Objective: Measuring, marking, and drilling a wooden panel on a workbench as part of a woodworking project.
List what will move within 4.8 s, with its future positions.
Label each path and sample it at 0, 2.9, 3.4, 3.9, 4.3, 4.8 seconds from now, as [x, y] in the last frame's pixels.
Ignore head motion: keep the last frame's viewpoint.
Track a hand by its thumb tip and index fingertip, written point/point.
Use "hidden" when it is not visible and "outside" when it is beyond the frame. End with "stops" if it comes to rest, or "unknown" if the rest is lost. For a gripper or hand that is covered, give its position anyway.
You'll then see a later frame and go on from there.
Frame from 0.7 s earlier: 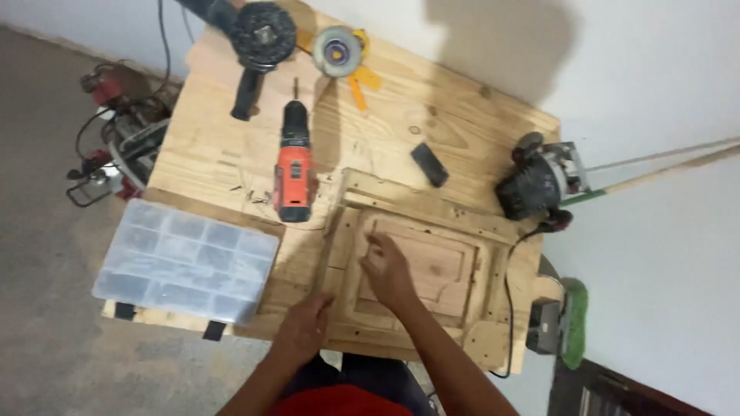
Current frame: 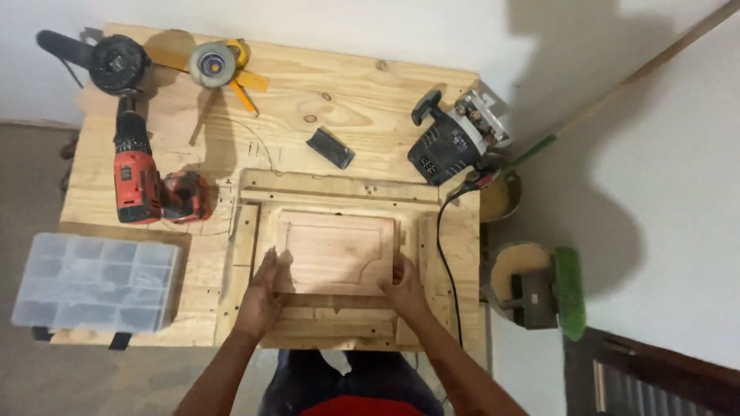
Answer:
grooved wooden panel: [335, 253] hidden hidden outside outside [252, 312]
folded black sandpaper: [331, 148] [331, 148] [331, 148] [331, 148] [331, 148] [314, 146]

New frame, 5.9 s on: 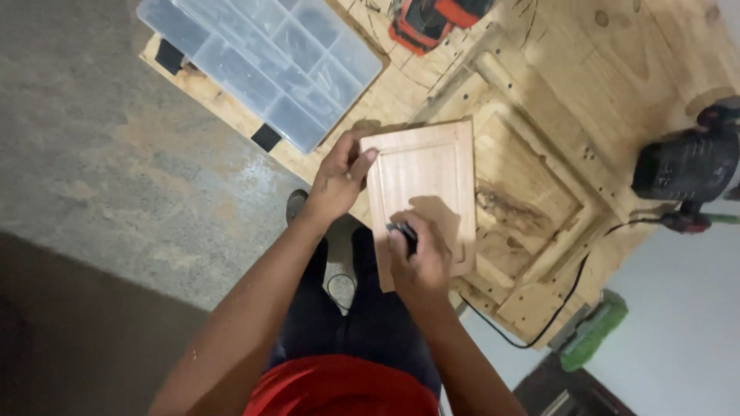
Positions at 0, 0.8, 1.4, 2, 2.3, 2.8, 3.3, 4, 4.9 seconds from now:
grooved wooden panel: [419, 202] [420, 202] [416, 197] [420, 194] [415, 192] [413, 196] [412, 188] stops
folded black sandpaper: [405, 236] [385, 196] [376, 192] [379, 188] [383, 223] [382, 179] [383, 184] [385, 189] [380, 191]
left hand: [379, 146]/[376, 124] [364, 138]/[368, 145] [362, 140]/[366, 146] [361, 139]/[364, 144] [359, 137]/[359, 146] [373, 140]/[364, 139] [371, 137]/[369, 144] [366, 138]/[365, 148] [365, 139]/[364, 150]
right hand: [396, 227]/[397, 214] [374, 175]/[374, 178] [374, 184]/[374, 178] [374, 176]/[370, 172] [372, 203]/[373, 202] [378, 168]/[383, 171] [381, 166]/[385, 172] [382, 174]/[385, 180] [374, 175]/[379, 175]

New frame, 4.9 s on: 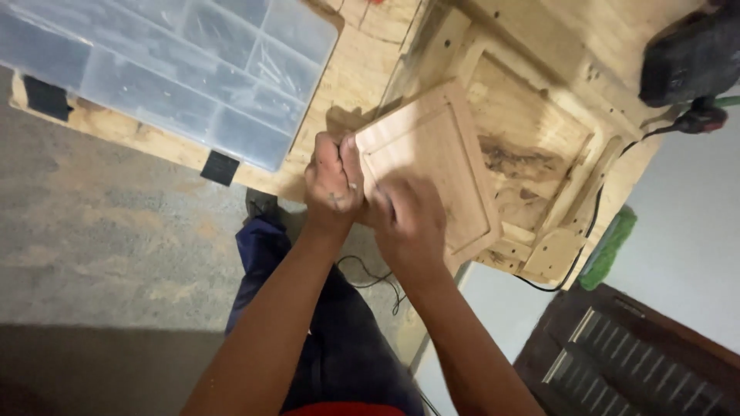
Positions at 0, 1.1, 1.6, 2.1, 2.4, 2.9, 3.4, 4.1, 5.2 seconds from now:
grooved wooden panel: [423, 185] outside outside [554, 292] [535, 262] [539, 250] [536, 247] [544, 247] [548, 251]
folded black sandpaper: [387, 206] hidden hidden hidden hidden [603, 280] [596, 272] [596, 265] [602, 265]

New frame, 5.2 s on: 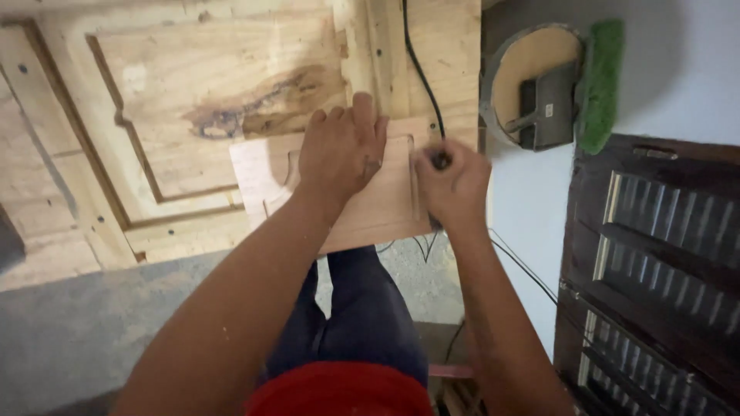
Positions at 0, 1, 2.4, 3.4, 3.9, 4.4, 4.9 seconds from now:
grooved wooden panel: [338, 191] [340, 190] [337, 189] [338, 190] [354, 191] [357, 195] [346, 183]
folded black sandpaper: [439, 163] [425, 184] [433, 198] [433, 231] [398, 362] [434, 251] [380, 240]
left hand: [391, 120]/[366, 116] [392, 120]/[366, 115] [389, 124]/[364, 107] [385, 119]/[363, 109] [386, 123]/[380, 117] [399, 209]/[428, 196] [392, 207]/[419, 188]
right hand: [419, 148]/[425, 147] [403, 159]/[410, 159] [409, 184]/[414, 184] [420, 219]/[419, 221] [391, 371]/[392, 339] [434, 237]/[429, 237] [391, 227]/[385, 230]

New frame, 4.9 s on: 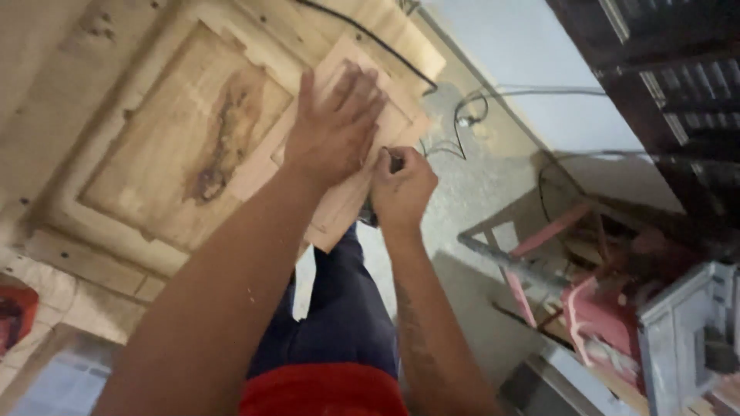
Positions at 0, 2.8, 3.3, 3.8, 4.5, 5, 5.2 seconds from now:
grooved wooden panel: [328, 144] hidden hidden [328, 138] [318, 148] [316, 157] [316, 161]
folded black sandpaper: [393, 165] hidden hidden [405, 236] [423, 219] [420, 267] [434, 239]
right hand: [392, 148]/[391, 155] [388, 109]/[375, 116] unknown

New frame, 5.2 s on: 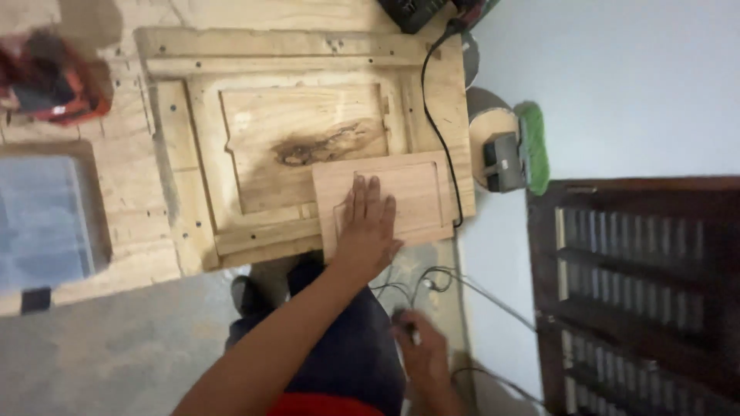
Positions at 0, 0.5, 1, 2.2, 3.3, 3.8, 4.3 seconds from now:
folded black sandpaper: [406, 325] [385, 162] [365, 166] [360, 168] [375, 168] [354, 188] [343, 210]
left hand: [399, 243]/[392, 197] [388, 218]/[386, 193] [391, 215]/[391, 189] [397, 216]/[395, 194] [397, 219]/[397, 197] stops
right hand: [396, 330]/[400, 318] [376, 169]/[367, 149] [365, 169]/[365, 175] [364, 168]/[363, 166] [373, 173]/[372, 170] [362, 185]/[361, 185] [344, 212]/[344, 206]

